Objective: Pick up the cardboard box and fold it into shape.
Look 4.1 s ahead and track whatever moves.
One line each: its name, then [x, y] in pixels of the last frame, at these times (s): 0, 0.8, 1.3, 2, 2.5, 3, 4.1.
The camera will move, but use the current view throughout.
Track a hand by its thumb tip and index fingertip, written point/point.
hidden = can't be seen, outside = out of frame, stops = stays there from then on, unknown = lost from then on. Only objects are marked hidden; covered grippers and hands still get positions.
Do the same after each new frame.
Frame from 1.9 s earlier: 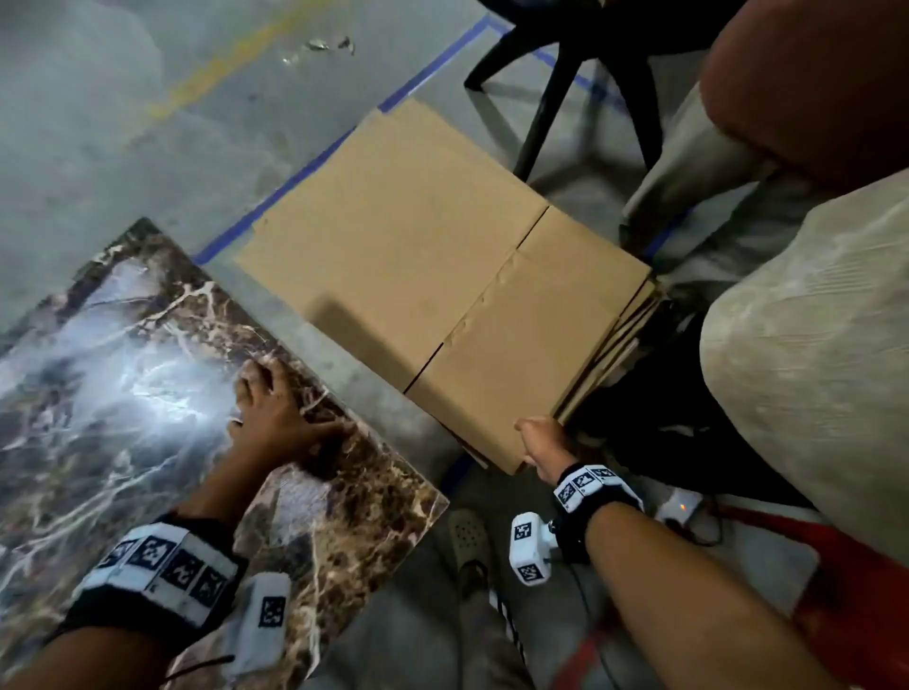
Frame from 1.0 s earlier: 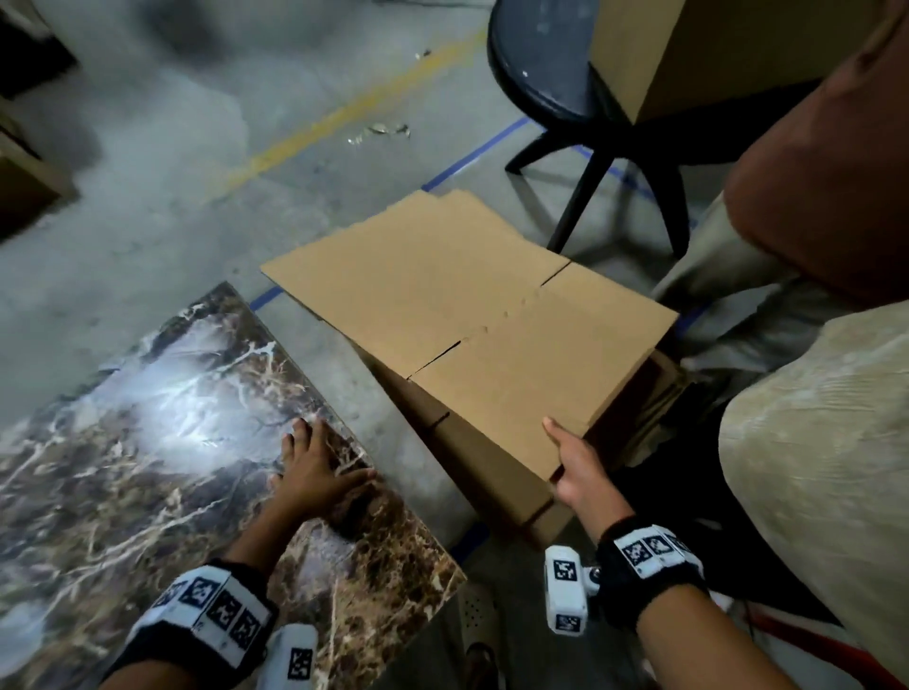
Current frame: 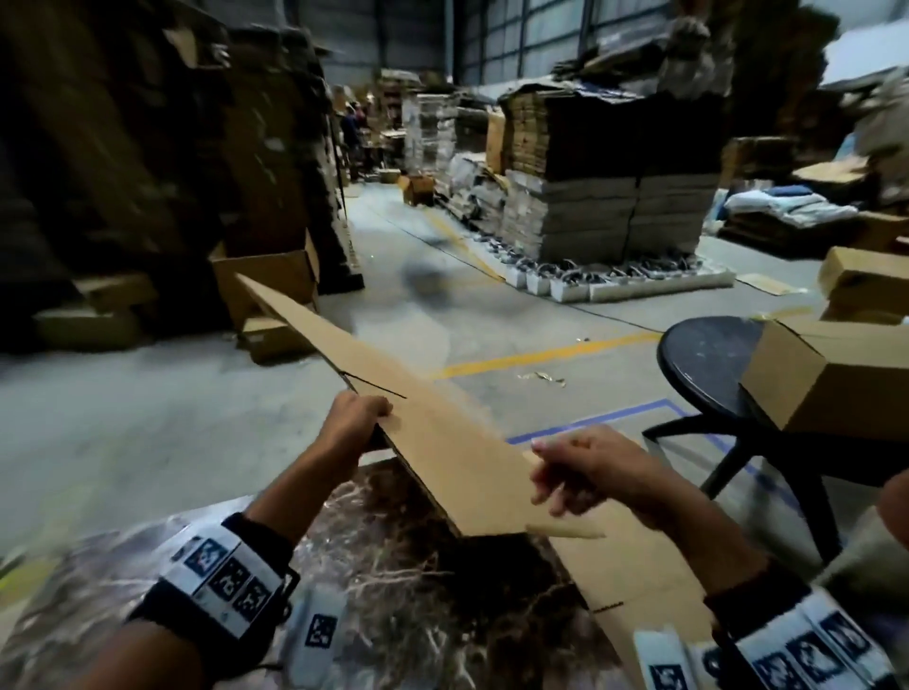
brown cardboard box: [426, 427] [341, 507] [374, 496] [383, 421] [345, 448] [264, 526] [503, 645]
left hand: [387, 411]/[389, 407] [338, 364]/[323, 355] [312, 397]/[314, 363] [264, 390]/[275, 363] [236, 376]/[248, 360] [222, 387]/[230, 406] [314, 650]/[338, 621]
right hand: [534, 446]/[539, 484] [294, 431]/[316, 430] [441, 426]/[447, 432] [559, 351]/[559, 324] [548, 383]/[541, 391] [371, 529]/[319, 442] [568, 548]/[564, 524]

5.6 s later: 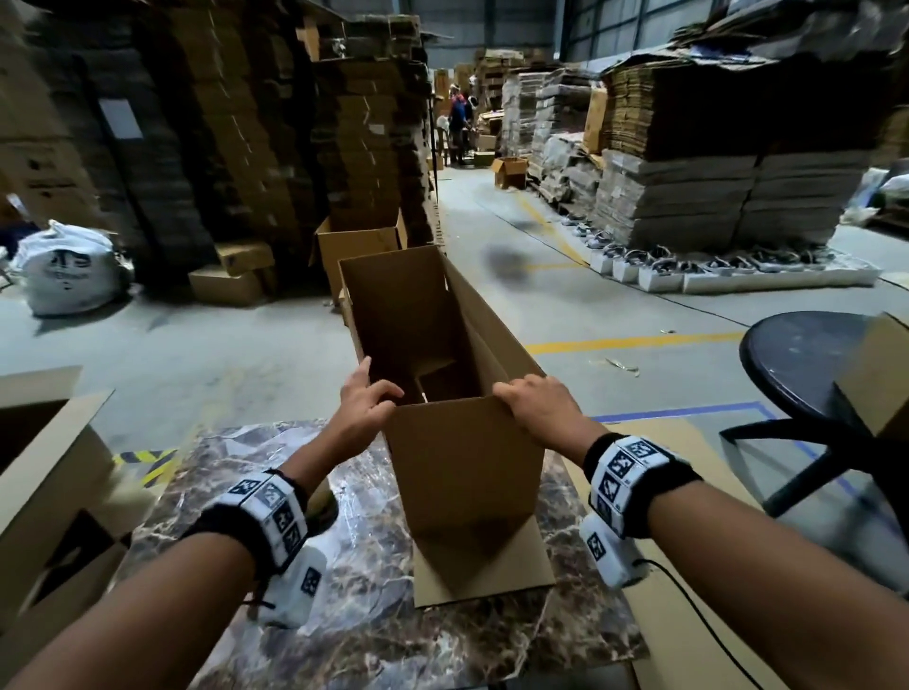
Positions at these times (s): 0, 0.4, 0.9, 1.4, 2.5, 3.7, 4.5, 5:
brown cardboard box: [452, 420] [463, 443] [457, 463] [440, 477] [435, 441] [421, 355] [439, 384] [439, 397]
left hand: [399, 411]/[405, 404] [365, 416]/[383, 379] [338, 453]/[362, 417] [346, 479]/[346, 443] [374, 367]/[367, 353] [368, 305]/[372, 275] [383, 300]/[387, 283] [390, 325]/[381, 302]
right hand: [519, 397]/[503, 397] [525, 431]/[512, 440] [509, 443]/[516, 435] [448, 491]/[457, 467] [456, 484]/[468, 466] [441, 307]/[441, 268] [418, 346]/[435, 338] [429, 363]/[438, 340]

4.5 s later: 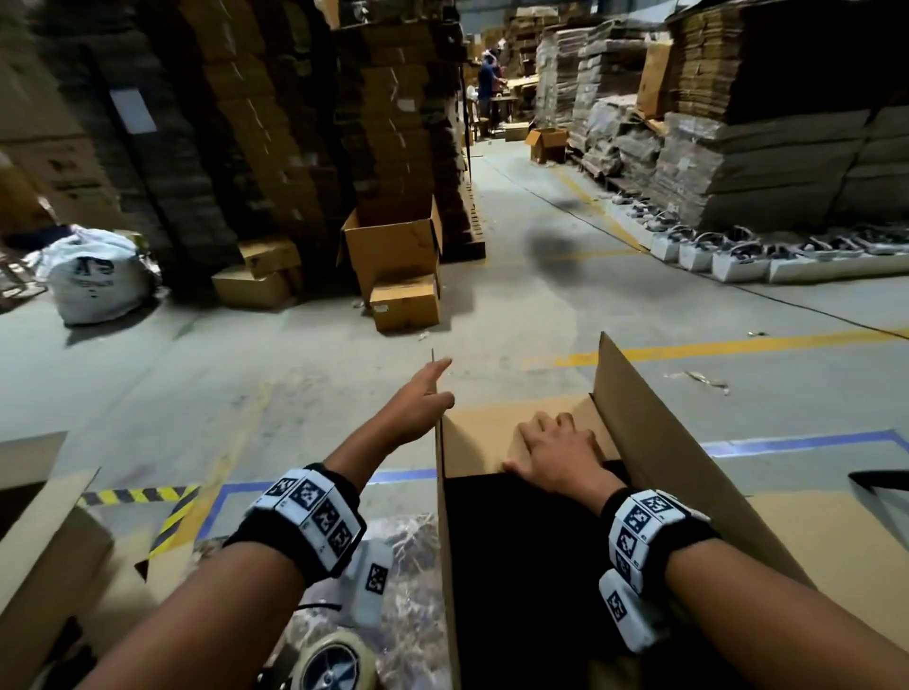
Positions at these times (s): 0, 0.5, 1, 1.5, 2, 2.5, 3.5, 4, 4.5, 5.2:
brown cardboard box: [547, 541] [554, 579] outside outside outside outside outside outside [593, 607] outside
left hand: [450, 399]/[453, 361] [476, 482]/[450, 410] [515, 631]/[473, 479] [533, 663]/[481, 522] [514, 678]/[498, 596] outside outside [532, 677]/[511, 623] [527, 453]/[487, 418] [536, 440]/[503, 394]
right hand: [504, 460]/[524, 433] [522, 487]/[530, 439] [566, 469]/[588, 419] outside/[775, 583] outside/[767, 646] outside outside/[758, 687] outside/[653, 627] [566, 682]/[604, 570] outside/[679, 589]

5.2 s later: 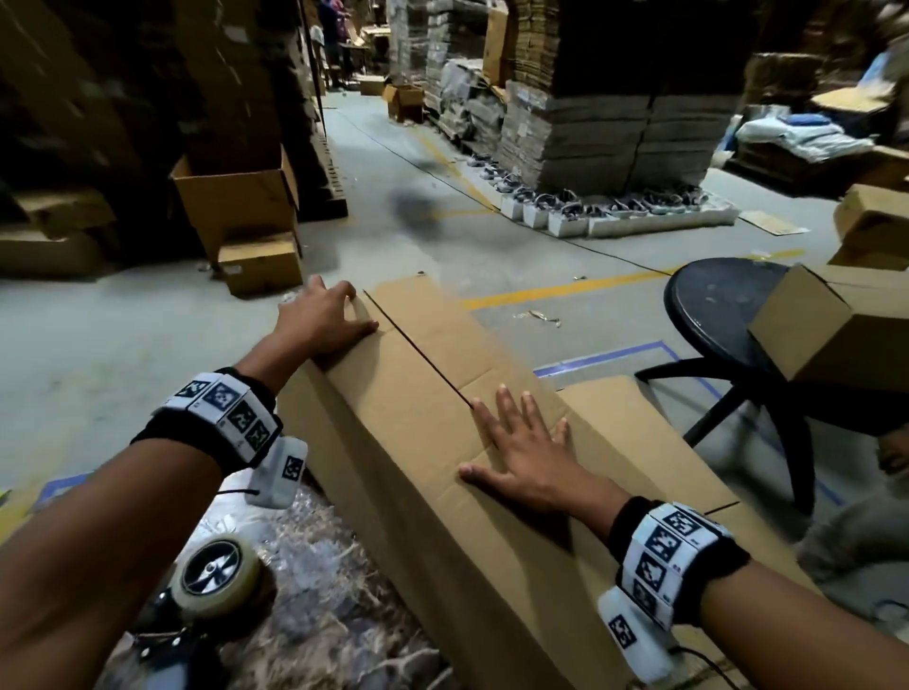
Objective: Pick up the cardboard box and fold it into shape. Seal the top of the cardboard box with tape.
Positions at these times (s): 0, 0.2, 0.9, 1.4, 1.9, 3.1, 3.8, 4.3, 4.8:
brown cardboard box: [469, 469] [492, 483] [481, 516] [392, 479] [400, 459] [423, 451] [400, 476] [390, 491] [356, 497]
tape dispenser gun with clear tape roll: [199, 605] [199, 605] [199, 605] [199, 605] [199, 605] [190, 621] [364, 382] [309, 383] [192, 401]
left hand: [377, 323]/[349, 292] [379, 362]/[345, 330] [327, 400]/[302, 365] [228, 382]/[218, 355] [255, 369]/[252, 343] [276, 423]/[278, 379] [253, 449]/[251, 420] [235, 501]/[227, 499] [119, 470]/[151, 455]
right hand: [461, 472]/[476, 399] [500, 511]/[498, 427] [458, 543]/[465, 452] [316, 493]/[351, 423] [335, 451]/[360, 395] [194, 685]/[199, 688] [376, 459]/[382, 453] [356, 441]/[359, 443] [241, 450]/[248, 442]

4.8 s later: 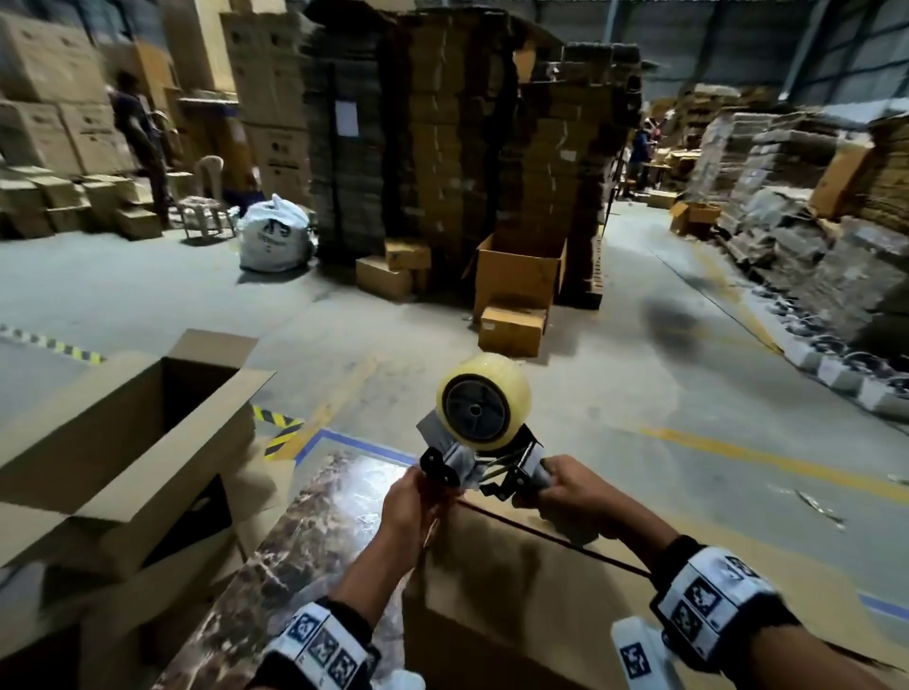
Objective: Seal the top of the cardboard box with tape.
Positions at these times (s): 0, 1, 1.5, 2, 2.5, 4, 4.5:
brown cardboard box: [582, 598] [582, 598] [582, 598] [582, 598] [582, 598] [605, 629] [594, 599]
tape dispenser gun with clear tape roll: [486, 441] [476, 455] [473, 461] [475, 464] [473, 474] [542, 504] [486, 477]
left hand: [428, 469]/[448, 468] [419, 471]/[427, 473] [417, 471]/[428, 477] [423, 503]/[428, 497] [434, 531]/[429, 529] [502, 554]/[491, 492] [456, 532]/[445, 483]
right hand: [517, 505]/[524, 501] [507, 513]/[516, 511] [504, 514]/[518, 513] [516, 518]/[530, 518] [518, 526]/[522, 519] [591, 562]/[595, 556] [541, 526]/[552, 522]

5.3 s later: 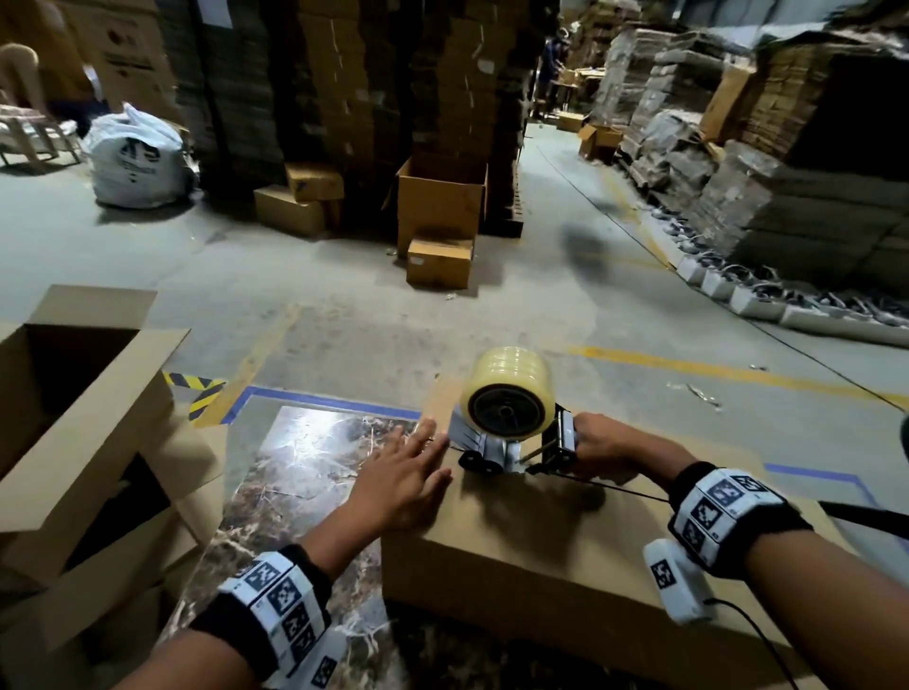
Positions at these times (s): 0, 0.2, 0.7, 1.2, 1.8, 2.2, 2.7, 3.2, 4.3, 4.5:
brown cardboard box: [582, 541] [586, 539] [614, 540] [576, 529] [512, 502] [519, 502] [529, 517] [503, 512] [528, 523] [529, 523]
tape dispenser gun with clear tape roll: [511, 424] [514, 424] [584, 442] [531, 428] [479, 404] [490, 407] [550, 434] [547, 432] [547, 434] [584, 449]
left hand: [450, 467]/[448, 431] [452, 472]/[447, 431] [483, 573]/[478, 446] [434, 535]/[448, 434] [444, 503]/[428, 415] [445, 451]/[422, 405] [452, 447]/[418, 403] [380, 376]/[356, 384] [497, 463]/[471, 421] [497, 463]/[476, 422]
right hand: [559, 466]/[564, 457] [560, 466]/[565, 454] [623, 483]/[625, 476] [574, 476]/[580, 476] [503, 449]/[512, 437] [523, 454]/[533, 454] [581, 476]/[597, 468] [575, 478]/[590, 464] [602, 492]/[611, 489] [643, 515]/[652, 509]

